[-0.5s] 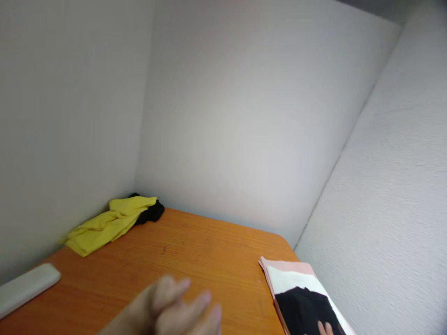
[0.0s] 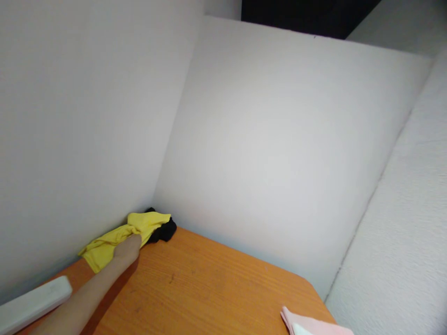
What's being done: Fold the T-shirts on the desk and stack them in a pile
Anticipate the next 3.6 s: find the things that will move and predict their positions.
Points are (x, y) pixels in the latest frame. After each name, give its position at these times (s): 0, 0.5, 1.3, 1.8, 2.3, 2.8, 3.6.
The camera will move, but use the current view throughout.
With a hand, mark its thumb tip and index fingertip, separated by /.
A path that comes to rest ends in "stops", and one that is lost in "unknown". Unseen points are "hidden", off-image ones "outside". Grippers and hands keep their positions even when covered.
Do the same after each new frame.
yellow T-shirt: (124, 235) (143, 233) (215, 302) (246, 233) (239, 303) (216, 311) (214, 310)
left hand: (136, 241)/(139, 242) (153, 197)/(152, 199) (158, 172)/(156, 166) unknown

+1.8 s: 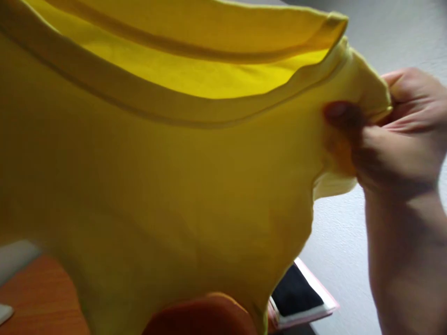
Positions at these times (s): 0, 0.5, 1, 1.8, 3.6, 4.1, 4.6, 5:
yellow T-shirt: (182, 205) outside (153, 316) outside stops
right hand: (344, 103)/(350, 104) (278, 158)/(274, 161) (180, 252)/(190, 232) unknown

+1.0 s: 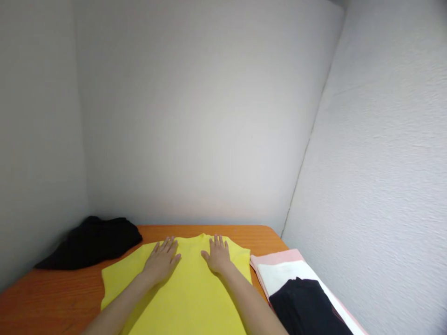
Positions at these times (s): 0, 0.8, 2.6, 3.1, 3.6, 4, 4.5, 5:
yellow T-shirt: (185, 296) (180, 311) stops
crumpled black T-shirt: (94, 242) (94, 242) hidden hidden (30, 292) stops

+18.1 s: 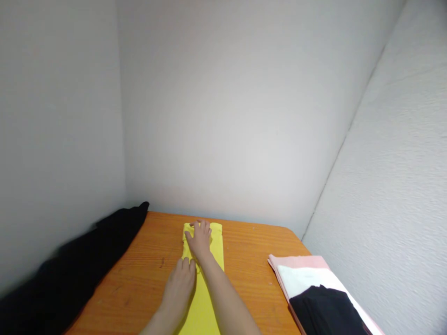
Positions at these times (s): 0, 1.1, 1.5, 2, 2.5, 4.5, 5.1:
yellow T-shirt: (200, 290) (200, 287) (198, 298) (198, 298) (198, 298) outside (185, 316)
left hand: (183, 275)/(192, 268) (181, 281)/(192, 264) (198, 279)/(193, 258) (196, 271)/(191, 252) (187, 265)/(191, 250) (145, 323)/(151, 320) (170, 253)/(169, 243)
right hand: (189, 232)/(192, 226) (191, 226)/(188, 222) (183, 236)/(187, 224) (207, 236)/(214, 226) (201, 238)/(206, 225) outside/(226, 334) (215, 261)/(219, 250)

